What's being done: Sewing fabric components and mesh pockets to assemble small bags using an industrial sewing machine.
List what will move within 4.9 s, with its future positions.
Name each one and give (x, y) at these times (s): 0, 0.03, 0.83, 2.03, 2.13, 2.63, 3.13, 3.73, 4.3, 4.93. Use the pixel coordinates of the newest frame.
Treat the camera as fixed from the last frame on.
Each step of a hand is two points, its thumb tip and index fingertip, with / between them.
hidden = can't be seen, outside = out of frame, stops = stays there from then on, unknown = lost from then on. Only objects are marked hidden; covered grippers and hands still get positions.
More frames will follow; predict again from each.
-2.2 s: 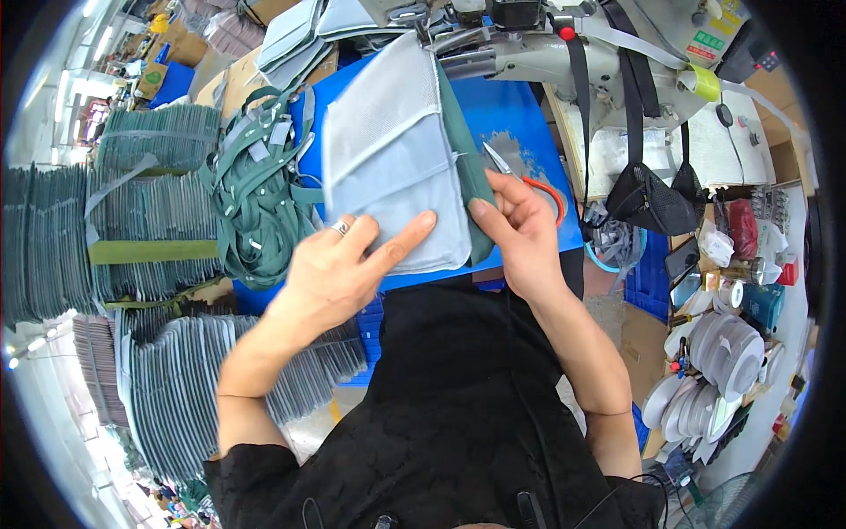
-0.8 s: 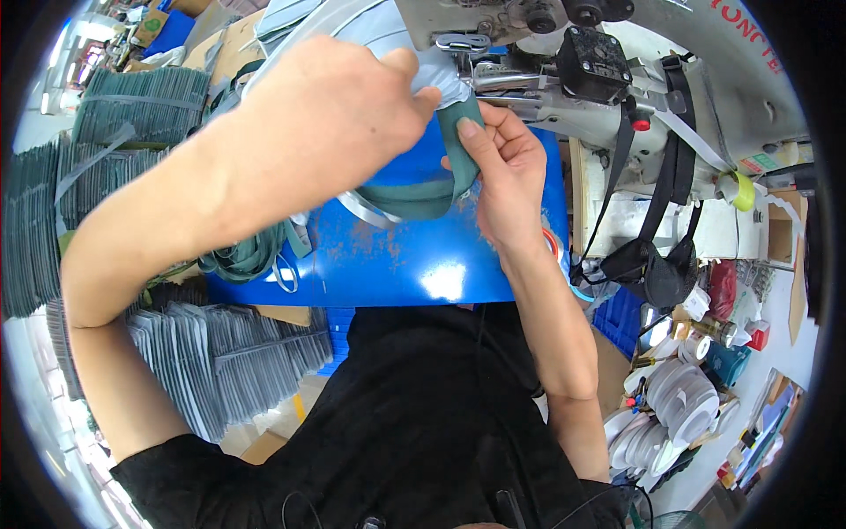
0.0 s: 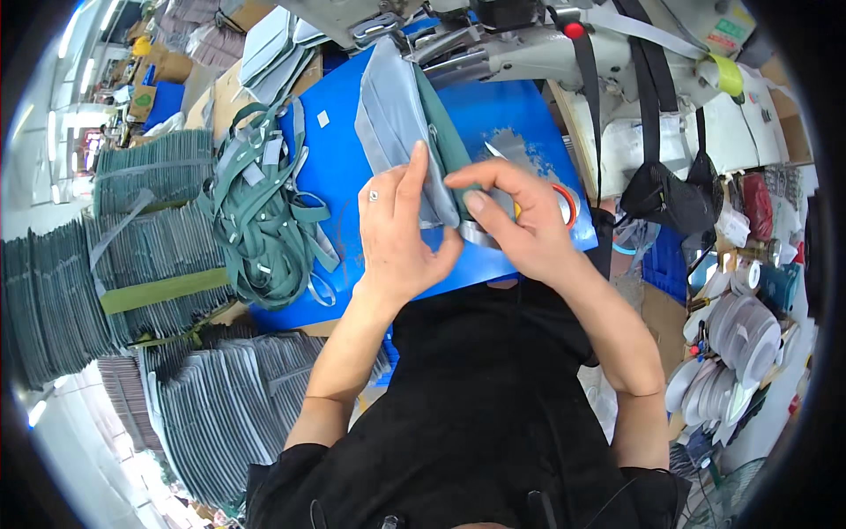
green pouch body with gray mesh pocket lining: (407, 132) (408, 133) (373, 130) (365, 142) (364, 142) (333, 86) (378, 78) (351, 145) (360, 180) (393, 194)
left hand: (440, 219)/(426, 147) (434, 220)/(425, 152) (389, 194)/(407, 154) (416, 212)/(459, 171) (420, 212)/(462, 171) (403, 140)/(436, 104) (355, 112)/(393, 66) (355, 105)/(401, 78) (389, 111)/(407, 71) (406, 120)/(410, 81)
right hand: (470, 200)/(453, 162) (473, 205)/(453, 168) (451, 160)/(458, 100) (465, 186)/(458, 166) (466, 191)/(455, 169) (435, 120)/(428, 108) (417, 86)/(421, 82) (428, 103)/(429, 94) (426, 88)/(425, 85) (428, 89)/(425, 86)

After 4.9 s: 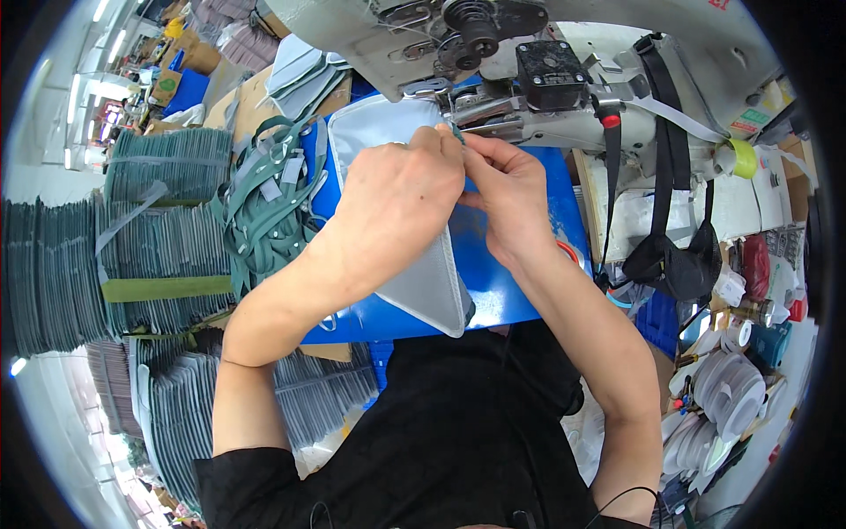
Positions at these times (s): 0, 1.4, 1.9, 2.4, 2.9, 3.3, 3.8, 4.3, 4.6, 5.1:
green pouch body with gray mesh pocket lining: (410, 245) (419, 206) (394, 209) (386, 204) (375, 181) (366, 122) (365, 130) (346, 197) (349, 209) (338, 214)
scissors with red and yellow handles: (566, 251) (566, 251) (566, 251) (566, 251) (566, 251) (566, 251) (566, 251) (566, 251) (530, 251) (444, 237)
left hand: (431, 175)/(440, 136) (362, 165)/(352, 128) (317, 216)/(299, 175) (307, 210)/(291, 168) (293, 170)/(279, 130) (284, 111)/(280, 88) (297, 137)/(310, 120) (316, 232)/(315, 215) (304, 236)/(309, 218) (282, 241)/(290, 222)
right hand: (455, 145)/(452, 139) (467, 146)/(452, 135) (594, 119)/(549, 121) (477, 244)/(467, 229) (475, 198)/(452, 184) (598, 122)/(597, 95) unknown

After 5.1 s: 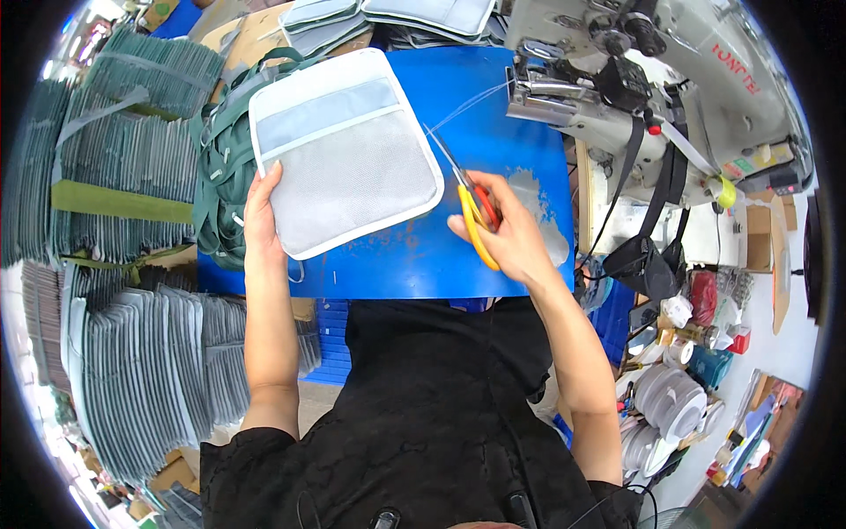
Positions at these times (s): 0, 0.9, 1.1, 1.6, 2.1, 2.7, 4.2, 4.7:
green pouch body with gray mesh pocket lining: (344, 152) (419, 263) (415, 255) (399, 252) (417, 244) (423, 243) (408, 216) (401, 194)
scissors with red and yellow handles: (468, 193) (534, 226) stops
plain gray-blue fabric panel: hidden hidden hidden hidden (73, 354) (74, 357) (398, 329) (408, 267)
left hand: (276, 166)/(287, 150) (447, 257)/(431, 246) (441, 252)/(410, 202) (305, 271)/(302, 246) (88, 373)/(73, 361) (89, 367)/(69, 355) (356, 237)/(360, 245) (361, 197)/(358, 196)
right hand: (454, 225)/(472, 183) (463, 210)/(468, 188) (448, 190)/(457, 185) (439, 185)/(450, 181) (449, 180)/(459, 177) (453, 180)/(463, 180) (439, 265)/(429, 259) (437, 213)/(441, 210)

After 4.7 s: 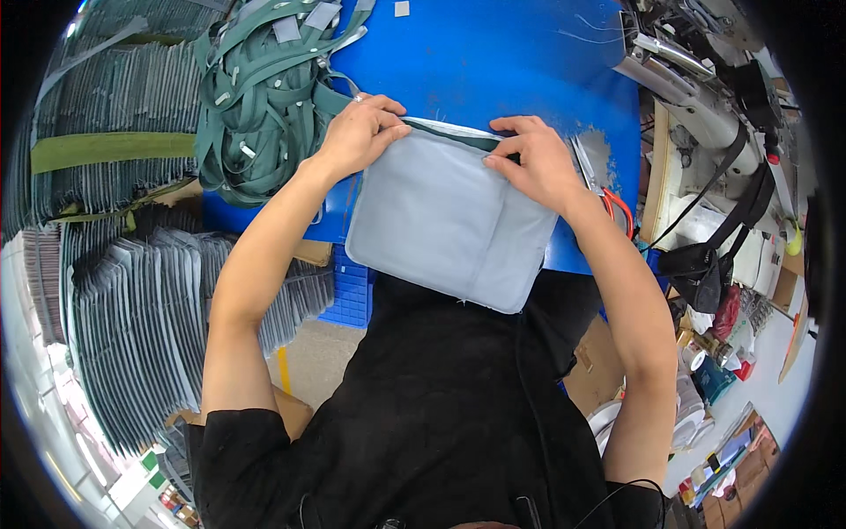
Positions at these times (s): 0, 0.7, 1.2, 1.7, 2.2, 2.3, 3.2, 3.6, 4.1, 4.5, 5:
green pouch body with gray mesh pocket lining: (452, 131) (495, 167) (510, 187) (521, 189) (576, 100) hidden hidden hidden (497, 167) (599, 112) (603, 146)
plain gray-blue fabric panel: (449, 218) (470, 237) (478, 251) (480, 252) (487, 191) (494, 174) (516, 96) (513, 84) (504, 59) (580, 28) (571, 18)
left hand: (402, 129)/(397, 127) (408, 166)/(391, 152) (418, 199)/(387, 189) (427, 197)/(389, 181) (518, 24)/(495, 10) (545, 19)/(518, 2) outside outside outside (593, 98)/(600, 78) (601, 118)/(626, 123)
right hand: (493, 160)/(497, 157) (564, 212)/(586, 204) (586, 227)/(613, 230) (589, 230)/(615, 229) (584, 206)/(579, 190) (585, 192)/(576, 178) (629, 105)/(601, 91) (635, 94)/(607, 81) (623, 50)/(597, 47) (619, 81)/(615, 68) (605, 115)/(597, 107)

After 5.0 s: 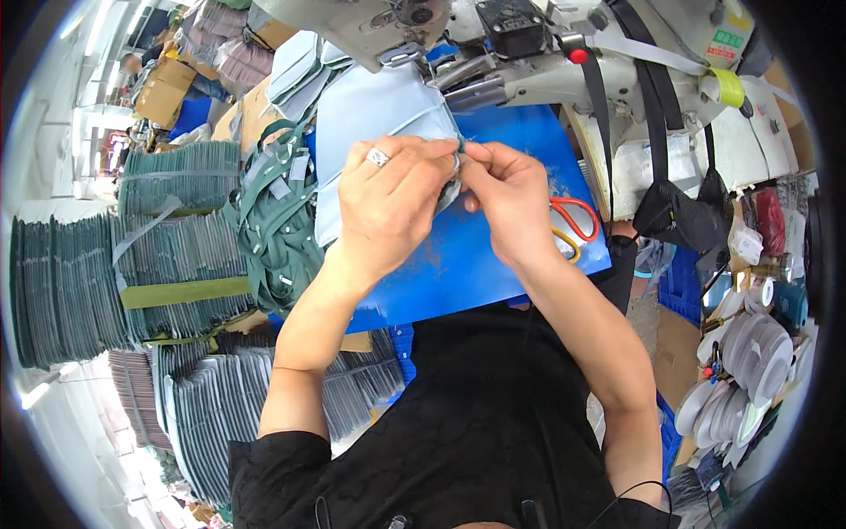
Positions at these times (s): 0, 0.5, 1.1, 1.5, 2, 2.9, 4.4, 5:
green pouch body with gray mesh pocket lining: (449, 189) (416, 175) (423, 164) (443, 168) (408, 132) (419, 173) (469, 218) (470, 173)
plain gray-blue fabric panel: (377, 126) (327, 114) (351, 110) (365, 102) (353, 104) (356, 105) (353, 152) (407, 153)
left hand: (437, 172)/(443, 165) (421, 120)/(426, 112) (411, 142)/(413, 120) (399, 127)/(411, 116) (394, 187)/(386, 181) (395, 151)/(395, 128) (438, 154)/(439, 119) (455, 209)/(449, 206)
right hand: (454, 161)/(450, 158) (435, 112)/(433, 111) (441, 112)/(439, 114) (450, 109)/(449, 114) (441, 105)/(444, 109) (441, 131)/(438, 115) (447, 132)/(444, 112) (474, 205)/(467, 183)

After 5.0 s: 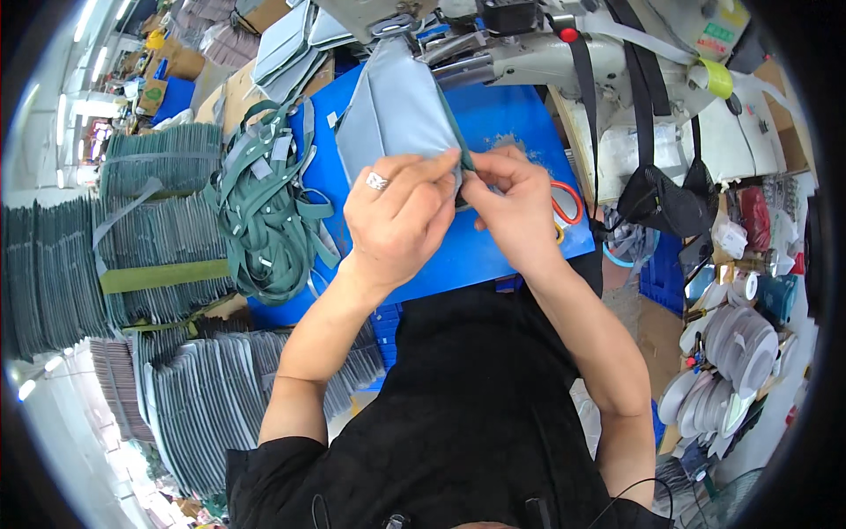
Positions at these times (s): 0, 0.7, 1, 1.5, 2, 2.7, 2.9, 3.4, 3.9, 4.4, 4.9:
green pouch body with gray mesh pocket lining: (460, 148) (416, 145) (414, 126) (288, 151) (387, 170) (359, 182) (385, 216) (482, 209) (474, 152) (469, 135) hidden
plain gray-blue fabric panel: (397, 126) (395, 66) (385, 100) (317, 101) (369, 95) (355, 71) (326, 82) (362, 159) (405, 167) (374, 150) (336, 88)
left hand: (443, 183)/(438, 178) (420, 107)/(422, 98) (440, 165)/(411, 114) (387, 139)/(409, 112) (343, 110)/(375, 50) (345, 101)/(387, 71) (380, 120)/(405, 80) (446, 132)/(437, 96) (489, 258)/(485, 220) (450, 221)/(467, 203) (411, 131)/(427, 115)
right hand: (462, 180)/(456, 159) (434, 92)/(429, 90) (421, 79)/(420, 83) (419, 86)/(428, 87) (433, 109)/(426, 90) (432, 91)/(431, 87) (435, 92)/(431, 86) (452, 138)/(447, 113) (498, 234)/(490, 206) (473, 189)/(461, 165) (435, 108)/(427, 97)

